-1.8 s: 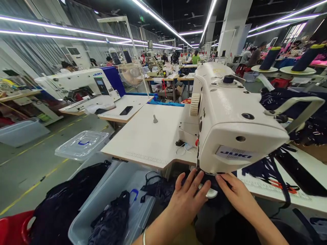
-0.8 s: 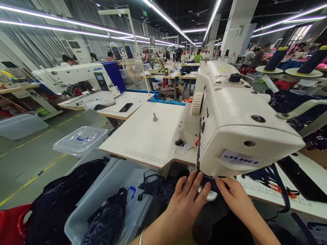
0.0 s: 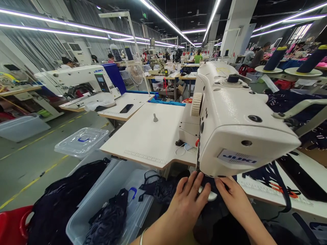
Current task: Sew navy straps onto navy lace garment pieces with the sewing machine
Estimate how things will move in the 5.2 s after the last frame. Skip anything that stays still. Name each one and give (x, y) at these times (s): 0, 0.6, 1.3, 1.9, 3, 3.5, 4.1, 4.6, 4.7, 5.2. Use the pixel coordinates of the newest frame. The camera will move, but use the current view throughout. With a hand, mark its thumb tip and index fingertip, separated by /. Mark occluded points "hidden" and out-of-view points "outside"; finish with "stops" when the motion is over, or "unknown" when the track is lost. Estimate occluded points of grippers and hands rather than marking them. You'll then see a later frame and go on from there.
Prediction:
navy lace garment piece: (214, 203) (214, 203) (215, 205) (216, 204) (215, 204) (216, 204) (214, 197) (219, 192) (220, 194) (191, 192)
navy strap: (215, 180) (215, 180) (216, 181) (215, 180) (214, 181) (215, 181) (220, 180) (232, 181) (232, 181) (227, 180)
left hand: (205, 199)/(209, 185) (208, 204)/(212, 189) (208, 201)/(212, 186) (210, 198)/(211, 184) (210, 198)/(211, 183) (209, 198)/(210, 183) (210, 200)/(208, 183) (210, 199)/(211, 184) (212, 198)/(211, 185) (171, 175)/(177, 166)
right hand: (215, 178)/(208, 180) (216, 179)/(213, 185) (217, 182)/(210, 176) (216, 178)/(209, 183) (216, 179)/(210, 183) (216, 179)/(211, 184) (216, 179)/(214, 175) (226, 199)/(223, 194) (233, 201)/(231, 198) (212, 177)/(210, 185)

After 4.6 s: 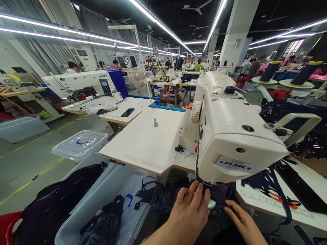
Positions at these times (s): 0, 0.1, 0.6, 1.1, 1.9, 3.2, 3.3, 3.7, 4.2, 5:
navy lace garment piece: (219, 201) (219, 203) (189, 200) (215, 217) (217, 215) (217, 216) (219, 217) (219, 214) (217, 214) (217, 213)
navy strap: (231, 189) (231, 190) (227, 188) (222, 186) (231, 182) (245, 194) (236, 185) (229, 183) (226, 185) (218, 187)
left hand: (209, 207)/(210, 191) (211, 207)/(210, 192) (170, 181)/(176, 172) (200, 212)/(211, 200) (195, 204)/(208, 191) (203, 224)/(202, 211) outside/(209, 205) (208, 212)/(212, 203) (209, 214)/(218, 207) (211, 211)/(218, 201)
right hand: (225, 208)/(223, 203) (233, 211)/(231, 208) (211, 184)/(209, 192) (219, 185)/(218, 189) (230, 184)/(226, 187) (236, 196)/(229, 196) (226, 185)/(222, 185) (219, 182)/(218, 184) (215, 183)/(214, 182) (217, 184)/(214, 184)

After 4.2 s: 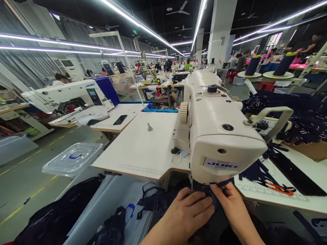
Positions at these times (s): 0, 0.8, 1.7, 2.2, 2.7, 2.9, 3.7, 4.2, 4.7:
navy lace garment piece: (216, 215) (216, 214) (216, 214) (218, 212) (220, 212) (220, 212) (219, 212) (222, 215) (223, 214)
navy strap: (223, 183) (215, 186) hidden hidden hidden hidden hidden hidden hidden
left hand: (207, 216)/(216, 208) (210, 212)/(216, 201) (210, 215)/(215, 201) (216, 209)/(213, 193) (217, 208)/(212, 192) (217, 206)/(212, 190) (216, 208)/(209, 191) (216, 210)/(212, 194) (220, 208)/(212, 190)
right hand: (212, 183)/(211, 181) (214, 183)/(211, 183) (213, 182)/(208, 181) (211, 176)/(204, 175) (210, 176)/(203, 174) (210, 176)/(204, 174) (207, 175)/(204, 176) (211, 176)/(203, 175) (210, 174)/(204, 169)

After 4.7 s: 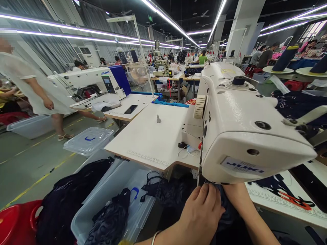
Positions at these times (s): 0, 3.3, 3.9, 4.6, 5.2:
navy lace garment piece: (228, 214) (215, 228) (215, 238) (216, 228) (215, 236)
navy strap: hidden (218, 217) (224, 230) (223, 207) (251, 240)
left hand: (226, 208)/(219, 189) (209, 222)/(220, 220) (215, 239)/(221, 244) (220, 225)/(208, 219) (217, 227)/(216, 232)
right hand: (218, 173)/(211, 167) (218, 218)/(212, 217) (225, 214)/(215, 214) (225, 229)/(218, 214) (227, 227)/(230, 237)

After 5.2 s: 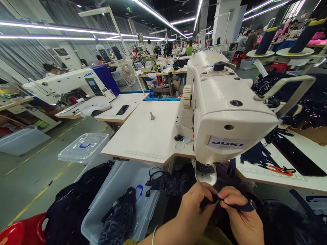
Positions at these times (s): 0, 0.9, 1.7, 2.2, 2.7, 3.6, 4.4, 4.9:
navy lace garment piece: (213, 210) (205, 197) (210, 185) (212, 187) (216, 191) (215, 200) (214, 211) (213, 211)
navy strap: (242, 206) (216, 174) (219, 168) (217, 168) (227, 171) (227, 175) (241, 205) (232, 193)
left hand: (213, 202)/(212, 206) (194, 181)/(195, 182) (203, 192)/(213, 187) (205, 189)/(215, 184) (217, 202)/(219, 204) (219, 194)/(219, 195) (211, 201)/(215, 194) (216, 199)/(215, 201)
right hand: (222, 201)/(225, 208) (210, 180)/(209, 181) (213, 167)/(212, 167) (214, 170)/(216, 173) (221, 181)/(222, 189) (218, 183)/(209, 178) (222, 203)/(221, 208) (217, 196)/(216, 198)

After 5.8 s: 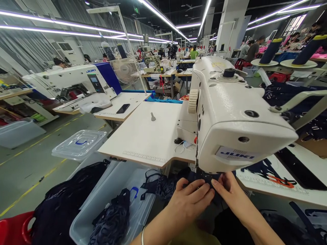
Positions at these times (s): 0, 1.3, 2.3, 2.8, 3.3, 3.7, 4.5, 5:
navy lace garment piece: (211, 193) (215, 190) (210, 181) (209, 196) (176, 200) (214, 216) (207, 211) (202, 212)
navy strap: (218, 177) (215, 177) (211, 173) hidden hidden hidden hidden hidden
left hand: (206, 199)/(214, 192) (212, 193)/(211, 178) (211, 189)/(210, 177) (213, 193)/(212, 184) (141, 187)/(143, 191) (207, 231)/(203, 204) (212, 230)/(206, 220) (197, 186)/(197, 187)
right hand: (214, 177)/(214, 173) (212, 163)/(209, 163) (218, 169)/(214, 173) unknown

